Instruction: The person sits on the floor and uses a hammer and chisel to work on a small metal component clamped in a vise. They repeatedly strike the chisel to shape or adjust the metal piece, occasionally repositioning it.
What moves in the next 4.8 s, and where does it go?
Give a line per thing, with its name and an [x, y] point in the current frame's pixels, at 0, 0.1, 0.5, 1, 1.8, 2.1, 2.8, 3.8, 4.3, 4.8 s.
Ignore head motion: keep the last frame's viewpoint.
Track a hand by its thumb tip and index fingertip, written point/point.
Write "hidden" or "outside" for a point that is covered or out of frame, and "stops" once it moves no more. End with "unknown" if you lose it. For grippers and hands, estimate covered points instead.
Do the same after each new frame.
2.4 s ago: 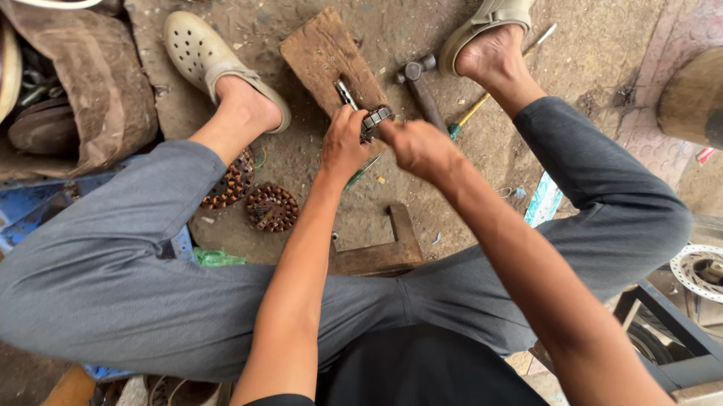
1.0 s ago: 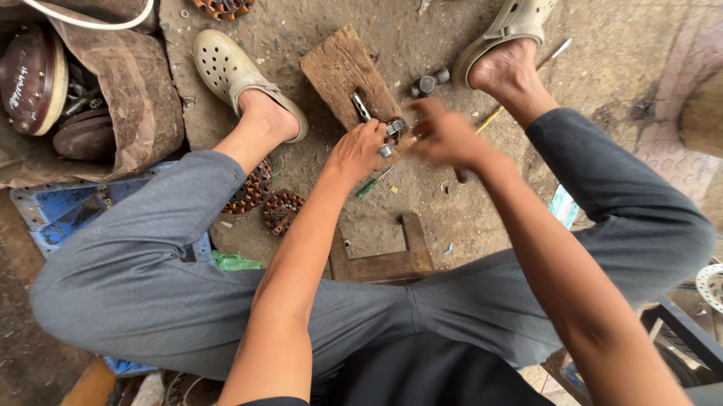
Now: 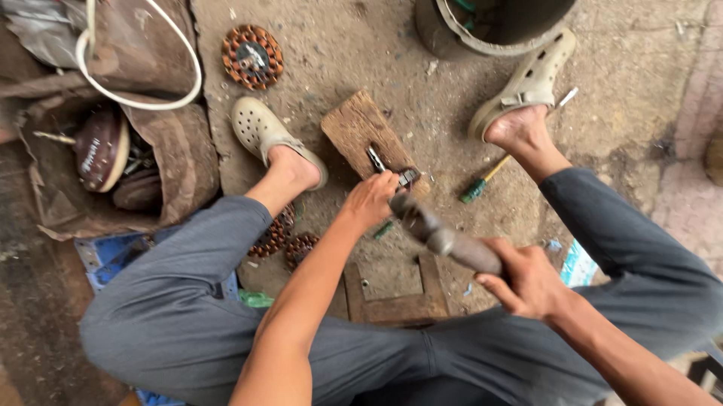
ball-peen hammer with brown handle: [452, 244] [430, 237] [434, 229] [433, 242] [472, 216] [448, 232] [447, 228] [433, 246] [430, 218] [429, 220]
blue-handled chisel: [394, 194] [398, 194] hidden hidden [398, 180] [404, 179] [404, 194] stops
left hand: [402, 203]/[393, 187] [403, 188]/[396, 178] [400, 192]/[405, 179] [408, 190]/[406, 180] [402, 181]/[396, 180] [403, 192]/[400, 178] stops
right hand: [474, 265]/[476, 239] [462, 272]/[471, 252] [469, 267]/[478, 242] [461, 273]/[471, 246] [491, 263]/[499, 265] [471, 272]/[478, 262] [471, 268]/[486, 249] [458, 274]/[472, 253] [459, 261]/[475, 242] [460, 259]/[479, 246]

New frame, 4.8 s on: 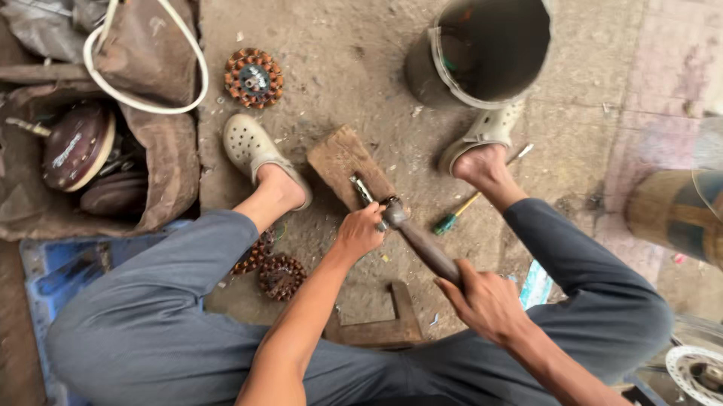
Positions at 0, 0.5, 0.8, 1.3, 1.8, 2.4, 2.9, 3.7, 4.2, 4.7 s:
ball-peen hammer with brown handle: [424, 245] [448, 221] [434, 220] [419, 232] [419, 232] [419, 232] [419, 232] [419, 232] [419, 232] [434, 207]
blue-handled chisel: [380, 224] [369, 214] [364, 215] [366, 219] [434, 203] [405, 237] [399, 236] [393, 225] [386, 230] [379, 242]
fan stator with copper coils and steel shaft: [386, 206] [384, 207] [379, 208] [369, 212] [379, 213] [380, 210] stops
left hand: [384, 224]/[381, 212] [370, 232]/[368, 206] [358, 226]/[353, 210] [362, 222]/[363, 216] [364, 229]/[363, 210] [357, 227]/[360, 215] [359, 222]/[367, 202] [388, 233]/[382, 198] [384, 219]/[379, 202] [381, 226]/[378, 207]
right hand: [440, 286]/[456, 275] [446, 243]/[457, 249] [425, 232]/[440, 229] [360, 220]/[358, 214] [435, 212]/[443, 200] [422, 256]/[416, 245] [416, 252]/[406, 242] [413, 240]/[399, 218] [409, 216]/[417, 201] [412, 212]/[428, 214]

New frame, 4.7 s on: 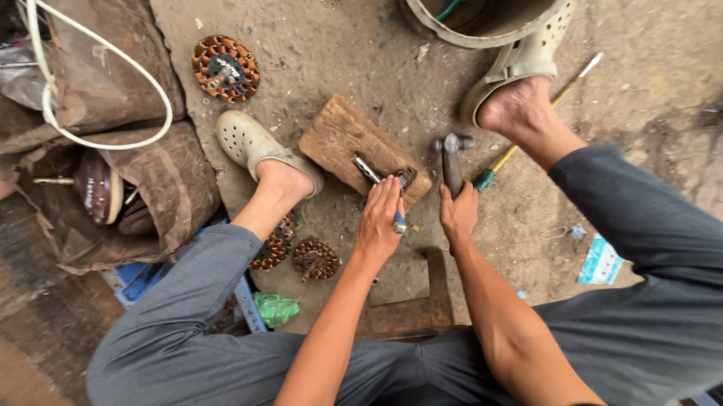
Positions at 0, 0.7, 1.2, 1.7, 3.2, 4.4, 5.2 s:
ball-peen hammer with brown handle: [452, 175] [458, 283] [430, 268] [450, 172] [438, 198] stops
blue-handled chisel: [399, 217] [406, 193] [409, 197] [347, 181] [415, 216] [398, 197] [402, 203]
left hand: [399, 199]/[393, 177] [404, 186]/[400, 165] [404, 190]/[406, 163] [367, 165]/[378, 159] [374, 207]/[375, 195] [393, 195]/[396, 169] [393, 212]/[409, 188]
right hand: [438, 172]/[460, 170] [457, 285]/[472, 260] [448, 270]/[464, 245] [446, 184]/[470, 171] [420, 229]/[417, 213] [406, 221]/[404, 211] [435, 186]/[445, 170]

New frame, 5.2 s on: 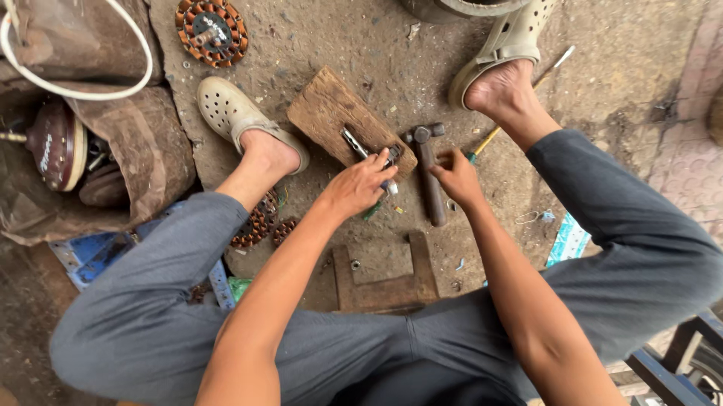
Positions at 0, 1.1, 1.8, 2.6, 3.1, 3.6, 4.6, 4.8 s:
ball-peen hammer with brown handle: [428, 171] [442, 212] [431, 218] [442, 152] [436, 184] stops
blue-handled chisel: [387, 183] [386, 180] [378, 177] [369, 174] [373, 169] [448, 175] [491, 168] [495, 171]
fan stator with copper coils and steel shaft: [389, 156] [392, 155] [392, 157] [383, 159] [372, 165] [378, 161] [406, 203] [398, 220]
left hand: [378, 191]/[395, 167] [376, 182]/[394, 161] [380, 183]/[398, 165] [369, 185]/[364, 156] [361, 182]/[362, 160] [365, 180]/[362, 159] [391, 238]/[388, 208] [385, 247]/[385, 219]
right hand: [422, 164]/[430, 150] [452, 249]/[458, 234] [447, 242]/[464, 224] [435, 172]/[453, 166] [379, 165]/[370, 154] [463, 188]/[464, 172] [507, 172]/[513, 160] [515, 171]/[524, 161]

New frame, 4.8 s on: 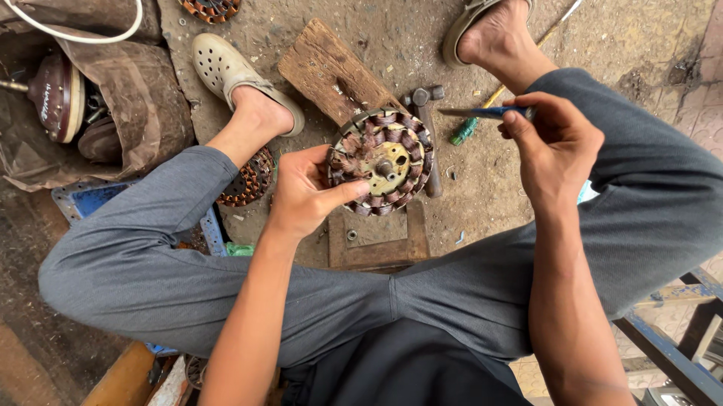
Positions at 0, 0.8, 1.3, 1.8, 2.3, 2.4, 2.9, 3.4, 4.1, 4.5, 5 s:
blue-handled chisel: [486, 113] [469, 124] [477, 117] [475, 113] [472, 108] [472, 110] [474, 110] [474, 108] [402, 145] [395, 146] [390, 143]
fan stator with copper coils and steel shaft: [381, 161] [371, 152] [367, 134] [373, 130] [372, 123] [371, 123] [374, 120] [380, 117] stops
left hand: [365, 188]/[367, 160] [350, 163]/[354, 152] [365, 159]/[363, 140] [366, 149]/[364, 129] [364, 140]/[358, 116] [362, 142]/[353, 121] [365, 140]/[354, 122] [361, 130]/[360, 115] [364, 135]/[366, 106] [365, 132]/[369, 103] [373, 132]/[372, 105]
right hand: [507, 111]/[516, 100] [503, 113]/[514, 106] [513, 108]/[522, 104] [505, 110]/[517, 102] [497, 108]/[510, 98] [496, 107]/[509, 98] [498, 104]/[510, 94] [496, 105]/[508, 93] [419, 166]/[418, 159] [410, 167]/[410, 159] [408, 167]/[401, 157]

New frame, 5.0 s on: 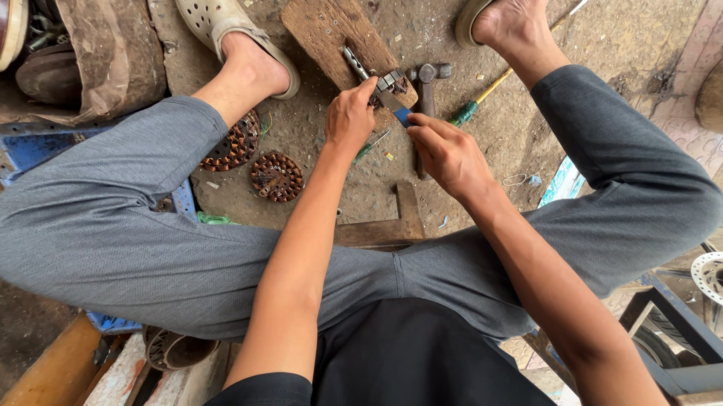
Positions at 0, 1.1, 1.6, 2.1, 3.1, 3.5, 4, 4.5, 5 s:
ball-peen hammer with brown handle: [426, 104] [426, 104] [426, 104] [420, 118] [463, 124] [459, 135] [437, 142] [449, 146] [438, 146]
blue-handled chisel: [401, 114] [377, 89] [377, 94] [372, 116] [383, 99] [388, 93] [399, 87] [392, 98] [390, 95]
left hand: [371, 103]/[374, 73] [391, 88]/[377, 99] [382, 99]/[379, 93] [380, 109]/[389, 90] [378, 106]/[385, 90] [386, 102]/[397, 87] [378, 102]/[390, 83] [384, 95]/[393, 95] [382, 106]/[395, 93]
right hand: [417, 141]/[411, 130] [388, 73]/[372, 74] [394, 88]/[393, 50] [402, 132]/[437, 121] [473, 179]/[495, 159] [485, 174]/[508, 148] [470, 187]/[492, 170] stops

